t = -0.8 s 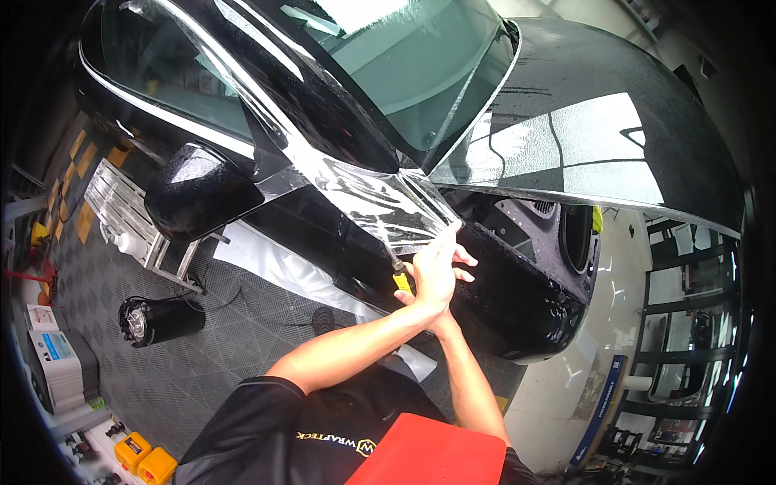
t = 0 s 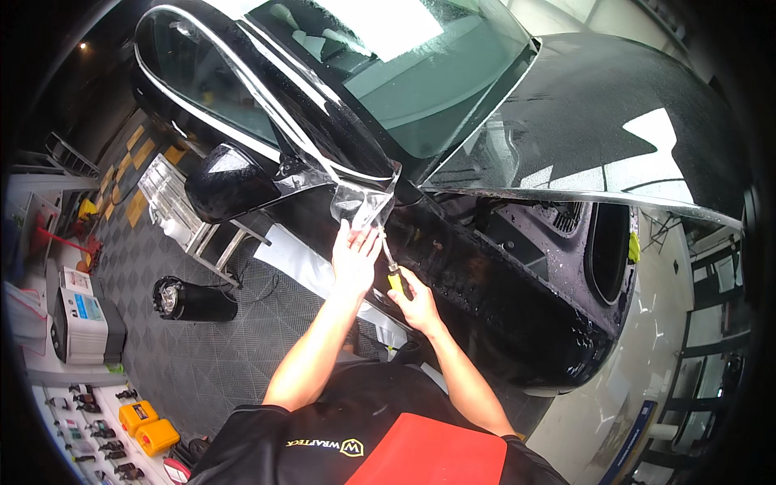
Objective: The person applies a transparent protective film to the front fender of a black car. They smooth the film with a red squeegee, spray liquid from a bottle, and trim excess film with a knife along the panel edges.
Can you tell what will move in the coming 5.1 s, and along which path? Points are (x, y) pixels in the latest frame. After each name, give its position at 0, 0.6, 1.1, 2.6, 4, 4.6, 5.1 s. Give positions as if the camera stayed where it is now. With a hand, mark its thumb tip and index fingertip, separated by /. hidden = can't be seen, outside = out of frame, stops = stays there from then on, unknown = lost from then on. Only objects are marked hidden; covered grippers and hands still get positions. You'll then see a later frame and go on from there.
transparent protective film: (360, 192) (367, 193) (361, 184) (364, 192) (365, 194) (376, 204) (380, 203)
yellow-handled tool: (393, 272) (414, 283) (407, 275) (394, 357) hidden hidden hidden
left hand: (339, 224)/(359, 228) (374, 218)/(378, 229) (360, 214)/(360, 221) (368, 240)/(384, 239) (381, 250)/(393, 251) (374, 237)/(354, 226) (374, 242)/(369, 230)
right hand: (388, 293)/(397, 267) (407, 305)/(414, 282) (400, 293)/(408, 266) (382, 368)/(392, 356) (433, 258)/(422, 257) (436, 208)/(430, 189) (450, 219)/(432, 212)

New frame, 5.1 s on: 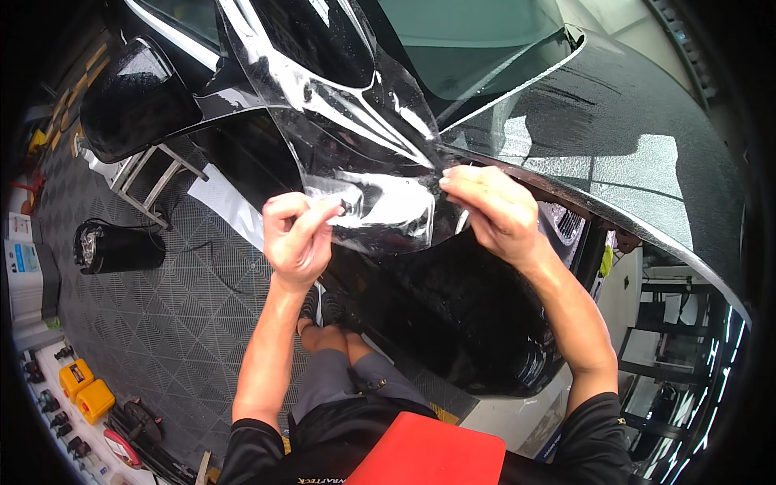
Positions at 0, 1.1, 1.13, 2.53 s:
left hand: (335, 211)/(332, 194) (350, 215)/(353, 217) (350, 215)/(353, 216) (354, 182)/(336, 169)
right hand: (463, 201)/(444, 185) (462, 199)/(460, 196) (462, 198)/(461, 197) (457, 204)/(456, 201)

